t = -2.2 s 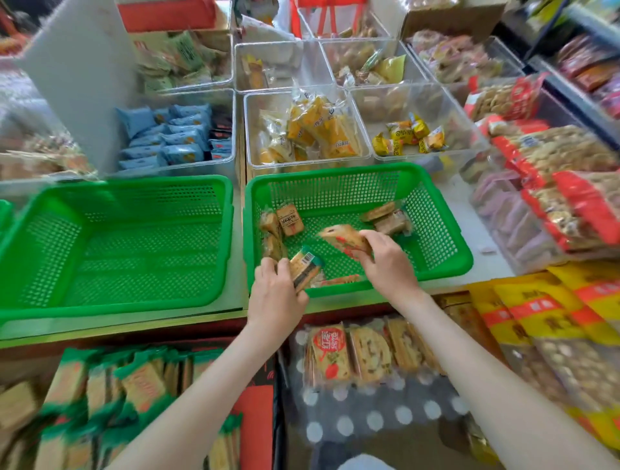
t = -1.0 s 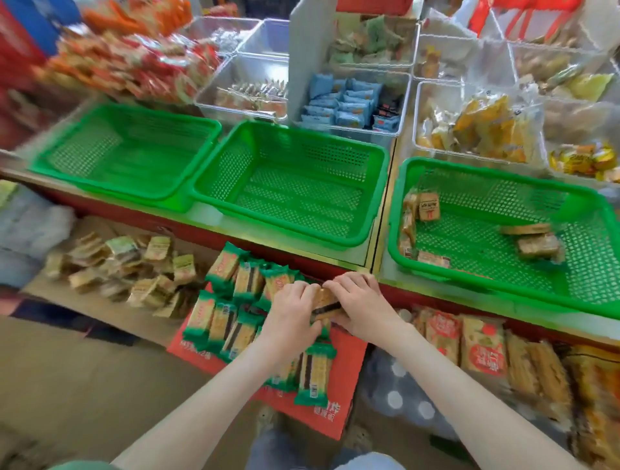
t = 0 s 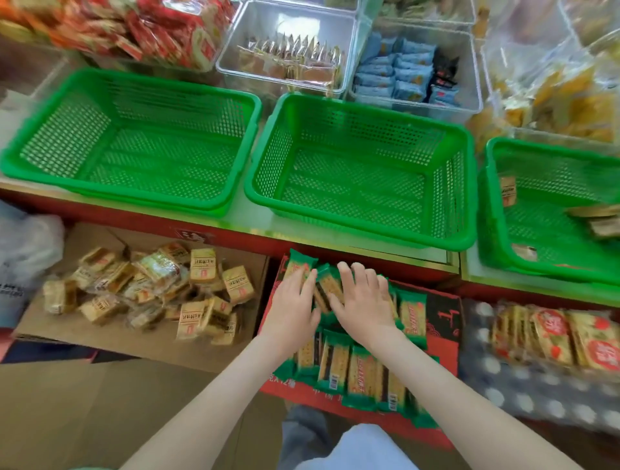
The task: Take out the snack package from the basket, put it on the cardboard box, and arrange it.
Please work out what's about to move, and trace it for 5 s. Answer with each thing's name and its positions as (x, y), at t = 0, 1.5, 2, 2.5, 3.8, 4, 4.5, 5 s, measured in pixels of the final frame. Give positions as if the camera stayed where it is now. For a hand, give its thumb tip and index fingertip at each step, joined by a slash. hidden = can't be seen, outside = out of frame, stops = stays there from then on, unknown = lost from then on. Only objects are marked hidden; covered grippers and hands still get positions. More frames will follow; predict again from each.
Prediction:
clear-wrapped raisin bread slice: hidden (540, 262) (545, 239) (607, 228) (592, 334) stops
small wrapped cake: (524, 252) hidden (529, 256) (594, 235) (448, 334) (355, 321) (148, 276) (145, 265)
left hand: (319, 299)/(311, 262) (578, 240)/(564, 230) (518, 258)/(529, 234) (574, 258)/(577, 218) (456, 346)/(433, 299) (355, 352)/(339, 312) (153, 298)/(120, 281) (130, 273)/(98, 261)
right hand: (332, 302)/(344, 268) (569, 256)/(559, 248) (568, 259)/(560, 220) outside (452, 355)/(437, 309) (366, 336)/(353, 296) (212, 298)/(202, 266) (171, 283)/(165, 243)

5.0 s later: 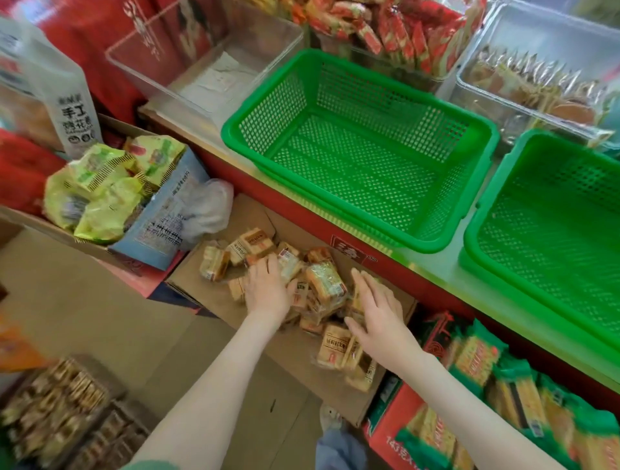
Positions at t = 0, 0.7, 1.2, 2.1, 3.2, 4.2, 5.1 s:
small wrapped cake: (326, 281) (328, 297) stops
small wrapped cake: outside outside outside outside outside outside (411, 322)
left hand: (295, 274)/(269, 249) (306, 292)/(299, 270) (587, 366)/(563, 327) outside outside outside (371, 355)/(352, 307)
right hand: (347, 311)/(355, 265) (338, 306)/(339, 267) (596, 371)/(591, 327) outside outside outside (397, 332)/(415, 305)

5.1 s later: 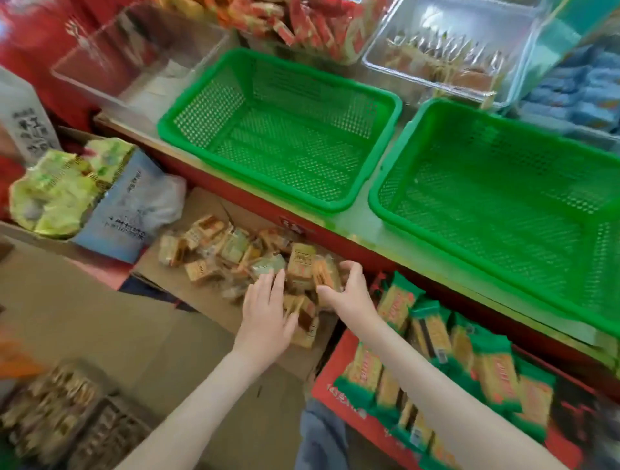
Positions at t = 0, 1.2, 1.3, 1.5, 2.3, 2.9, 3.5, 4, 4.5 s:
small wrapped cake: (325, 274) (320, 286) hidden hidden hidden hidden hidden hidden hidden
small wrapped cake: outside outside outside outside outside outside outside outside (336, 300)
small wrapped cake: outside outside outside outside outside outside outside outside (408, 303)
left hand: (297, 308)/(277, 268) (311, 257)/(308, 228) (355, 260)/(356, 234) (495, 280)/(492, 252) outside outside outside outside (341, 317)/(308, 292)
right hand: (316, 285)/(337, 262) (321, 250)/(322, 232) (373, 255)/(370, 235) (534, 289)/(519, 263) outside outside outside outside (383, 316)/(410, 271)

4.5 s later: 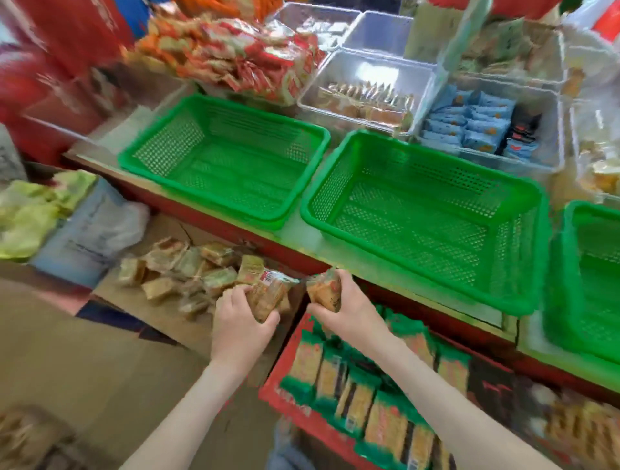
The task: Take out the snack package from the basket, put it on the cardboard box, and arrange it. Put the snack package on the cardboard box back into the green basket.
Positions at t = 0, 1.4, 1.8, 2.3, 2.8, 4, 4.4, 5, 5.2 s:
small wrapped cake: (268, 294) (198, 261) stops
small wrapped cake: (325, 289) (236, 262) stops
small wrapped cake: (572, 257) (572, 257) (572, 257) (572, 257) (578, 272) (446, 250) (228, 265) (203, 324) (210, 329)
small wrapped cake: (578, 323) (578, 323) (578, 323) (578, 323) (578, 323) (568, 288) (275, 264) (210, 312) (209, 311)
left hand: (275, 310)/(246, 290) (209, 269)/(194, 247) (315, 262)/(308, 242) (601, 327)/(587, 302) (586, 279)/(617, 250) (452, 273)/(434, 239) (229, 289)/(207, 262) (203, 331)/(190, 310) (216, 340)/(199, 314)
right hand: (305, 302)/(333, 266) (223, 269)/(244, 239) (328, 265)/(335, 250) outside (584, 340)/(581, 287) (550, 311)/(556, 263) (274, 286)/(289, 247) (243, 330)/(221, 310) (242, 332)/(227, 307)

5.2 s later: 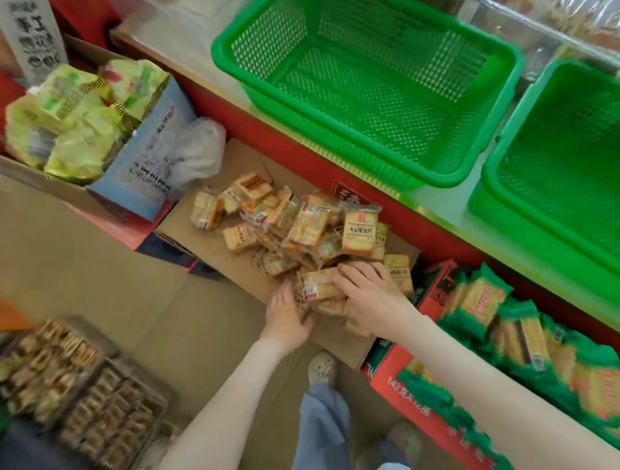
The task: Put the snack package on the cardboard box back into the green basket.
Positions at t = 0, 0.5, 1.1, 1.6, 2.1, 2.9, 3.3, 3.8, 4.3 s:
small wrapped cake: (309, 225) (309, 225) (309, 225) (309, 225) (309, 225) (309, 225) (309, 225) (309, 225) (310, 206)
small wrapped cake: (322, 285) (353, 302) stops
left hand: (311, 311)/(288, 276) (382, 301)/(374, 261) outside outside outside (526, 435)/(555, 398) outside/(469, 445) (317, 357)/(325, 313) (298, 243)/(336, 207)
right hand: (356, 312)/(337, 280) (409, 298)/(404, 268) outside outside outside outside outside (413, 361)/(443, 314) (341, 233)/(370, 204)

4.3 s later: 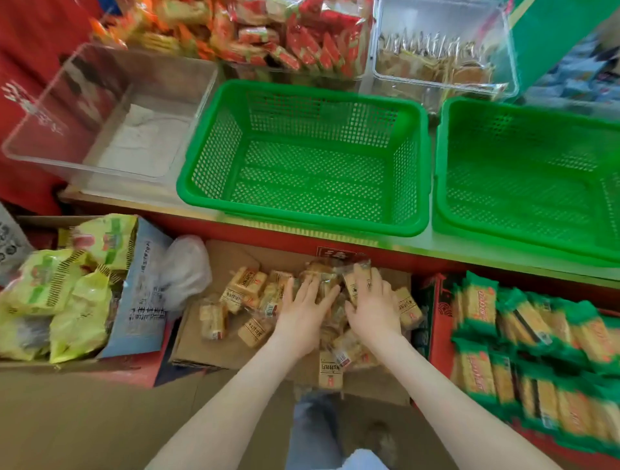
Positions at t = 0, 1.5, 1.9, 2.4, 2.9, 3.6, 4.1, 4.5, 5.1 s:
small wrapped cake: (312, 284) (223, 191) (244, 173) (222, 184) (224, 189) (221, 185) stops
small wrapped cake: (356, 279) (250, 198) (270, 179) (237, 187) (241, 195) (237, 191) (238, 189) (249, 179) (243, 148)
left hand: (315, 320)/(334, 277) (193, 186)/(195, 152) (204, 203)/(221, 192) (211, 197)/(201, 158) (212, 198)/(205, 150) (215, 200)/(200, 144) (214, 183)/(196, 130) (211, 174)/(198, 122) (211, 173)/(201, 124)
right hand: (348, 298)/(361, 262) (217, 194)/(254, 164) (242, 175)/(279, 149) (215, 185)/(251, 169) (230, 191)/(252, 178) (223, 204)/(234, 160) (222, 202)/(236, 159) (249, 173)/(254, 164) (231, 152)/(253, 148)

